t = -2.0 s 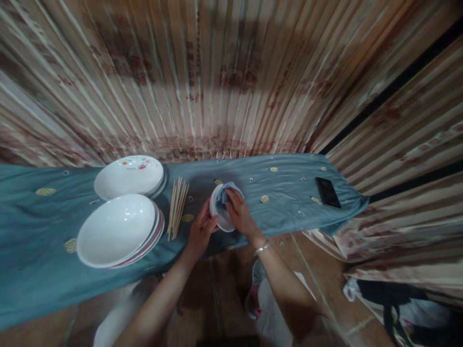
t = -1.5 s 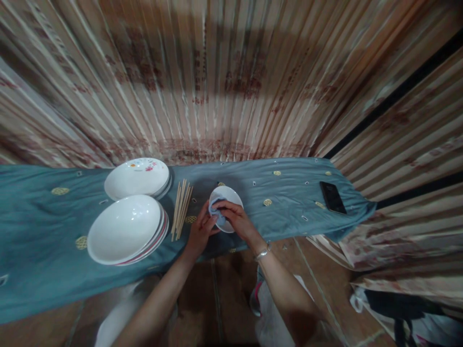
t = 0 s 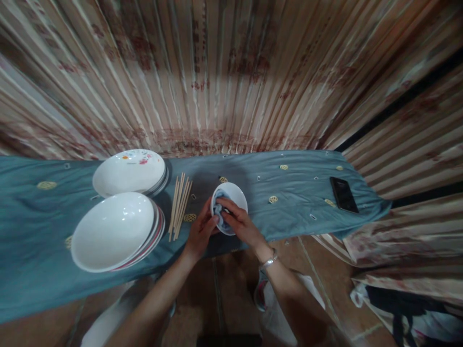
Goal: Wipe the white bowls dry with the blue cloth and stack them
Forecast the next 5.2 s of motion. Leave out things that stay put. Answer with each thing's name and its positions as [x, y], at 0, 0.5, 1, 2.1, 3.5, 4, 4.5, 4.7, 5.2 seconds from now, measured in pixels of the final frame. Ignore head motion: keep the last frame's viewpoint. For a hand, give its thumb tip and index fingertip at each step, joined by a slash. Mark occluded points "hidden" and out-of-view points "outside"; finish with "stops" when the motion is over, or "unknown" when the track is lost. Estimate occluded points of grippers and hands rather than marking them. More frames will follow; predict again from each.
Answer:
small white bowl with red flowers: [229, 207] [228, 208] [231, 207] [227, 218] [217, 210] [218, 213] [221, 210] [227, 207] [215, 217]
light blue cloth: [222, 208] [234, 195] [229, 218] [256, 216] [231, 186] [228, 186] [241, 204] [245, 194] [226, 186]
left hand: [219, 215]/[213, 198] [222, 216]/[214, 199] [222, 216]/[214, 199] [206, 209]/[211, 213] [206, 216]/[205, 210] [208, 219]/[204, 216] [200, 211]/[210, 210] [209, 215]/[212, 209] [206, 212]/[207, 213]
right hand: [221, 214]/[212, 202] [234, 205]/[228, 191] [224, 225]/[218, 221] [247, 200]/[245, 199] [236, 203]/[226, 187] [233, 204]/[226, 186] [242, 200]/[236, 190] [247, 193]/[241, 182] [233, 206]/[225, 187]

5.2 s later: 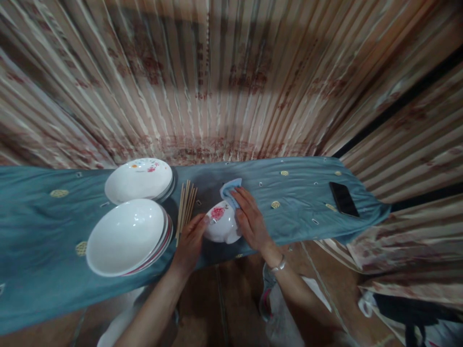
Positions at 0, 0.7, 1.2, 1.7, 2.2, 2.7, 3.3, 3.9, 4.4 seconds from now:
small white bowl with red flowers: [222, 222] [219, 214] [213, 210] [227, 208] [226, 213] [220, 212] [213, 210] [219, 205] [223, 213]
light blue cloth: [231, 192] [240, 202] [225, 221] [222, 207] [242, 198] [240, 207] [232, 214] [215, 219] [230, 200]
left hand: [214, 217]/[214, 218] [203, 211]/[211, 203] [198, 207]/[204, 201] [216, 216]/[218, 213] [211, 214]/[213, 213] [203, 209]/[207, 205] [196, 207]/[202, 198] [204, 209]/[206, 207] [216, 213]/[217, 217]
right hand: [239, 211]/[231, 193] [243, 214]/[241, 197] [211, 249]/[221, 220] [222, 226]/[218, 205] [246, 202]/[240, 188] [244, 207]/[240, 194] [222, 232]/[237, 210] [206, 246]/[204, 224] [232, 212]/[229, 191]

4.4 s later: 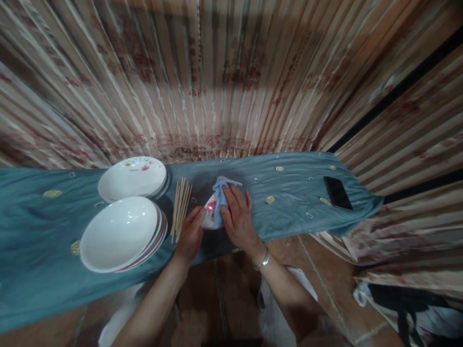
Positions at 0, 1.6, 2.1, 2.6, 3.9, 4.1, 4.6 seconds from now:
small white bowl with red flowers: [216, 208] [208, 204] [209, 203] [222, 202] [221, 205] [224, 204] [221, 211]
light blue cloth: [224, 196] [222, 207] [227, 211] [218, 207] [239, 207] [242, 201] [230, 198]
left hand: [209, 209]/[210, 213] [194, 201]/[202, 194] [195, 200]/[203, 195] [206, 206]/[211, 209] [206, 209]/[211, 209] [211, 212]/[215, 209] [209, 210]/[215, 209]
right hand: [225, 207]/[222, 187] [223, 223]/[218, 205] [229, 221]/[223, 209] [218, 227]/[211, 206] [242, 192]/[234, 183] [245, 188]/[239, 181] [236, 197]/[230, 181]

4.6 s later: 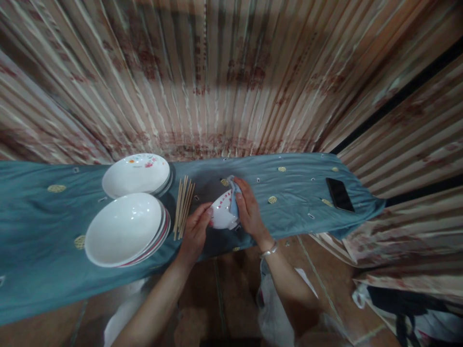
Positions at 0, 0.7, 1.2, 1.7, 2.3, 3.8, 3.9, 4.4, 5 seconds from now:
small white bowl with red flowers: [224, 209] [215, 206] [209, 201] [209, 197] [219, 208] [223, 210] [219, 211] [214, 208] [213, 210]
light blue cloth: [234, 197] [235, 205] [228, 210] [214, 212] [225, 197] [224, 200] [225, 198] [216, 196] [221, 195]
left hand: [213, 208]/[218, 207] [199, 203]/[206, 202] [194, 196]/[206, 192] [197, 199]/[204, 199] [212, 209]/[213, 214] [211, 205]/[218, 208] [209, 205]/[218, 213] [206, 209]/[209, 210] [201, 206]/[210, 212]
right hand: [239, 195]/[233, 180] [238, 193]/[231, 184] [225, 217]/[236, 196] [213, 233]/[204, 215] [227, 202]/[225, 182] [222, 213]/[220, 190] [226, 204]/[224, 184] [214, 209]/[211, 188] [222, 196]/[217, 181]

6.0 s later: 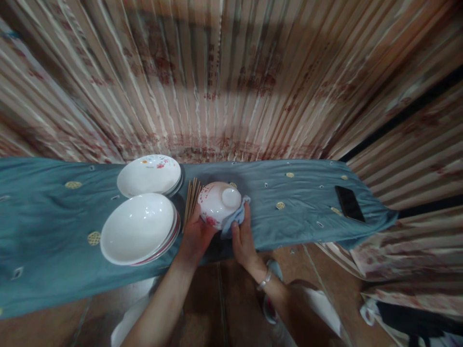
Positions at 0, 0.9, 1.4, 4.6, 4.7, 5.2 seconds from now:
small white bowl with red flowers: [218, 204] [225, 202] [230, 204] [224, 201] stops
light blue cloth: [236, 216] [224, 210] [228, 206] [231, 211] [232, 210] [237, 213]
left hand: [204, 199]/[212, 191] [209, 202]/[216, 203] [215, 207]/[222, 210] stops
right hand: [234, 223]/[247, 204] [222, 232]/[211, 214] [223, 221]/[220, 200] [235, 227]/[229, 206] [235, 222]/[234, 201] [245, 211]/[243, 199]

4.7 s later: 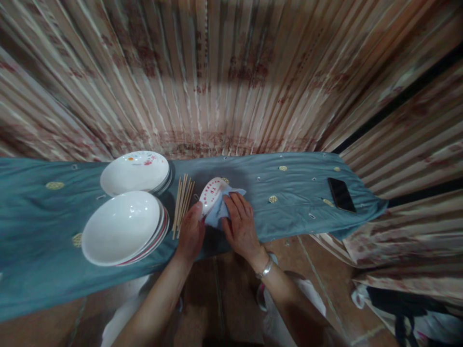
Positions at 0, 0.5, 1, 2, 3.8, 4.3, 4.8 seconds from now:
light blue cloth: [221, 205] [228, 208] [221, 219] [216, 209] [235, 198] [227, 206] [218, 212]
right hand: [225, 218]/[223, 196] [235, 206]/[234, 194] [230, 218]/[226, 210] [220, 226]/[213, 206] [236, 187]/[227, 180] [229, 207]/[233, 192] [215, 222]/[228, 201]

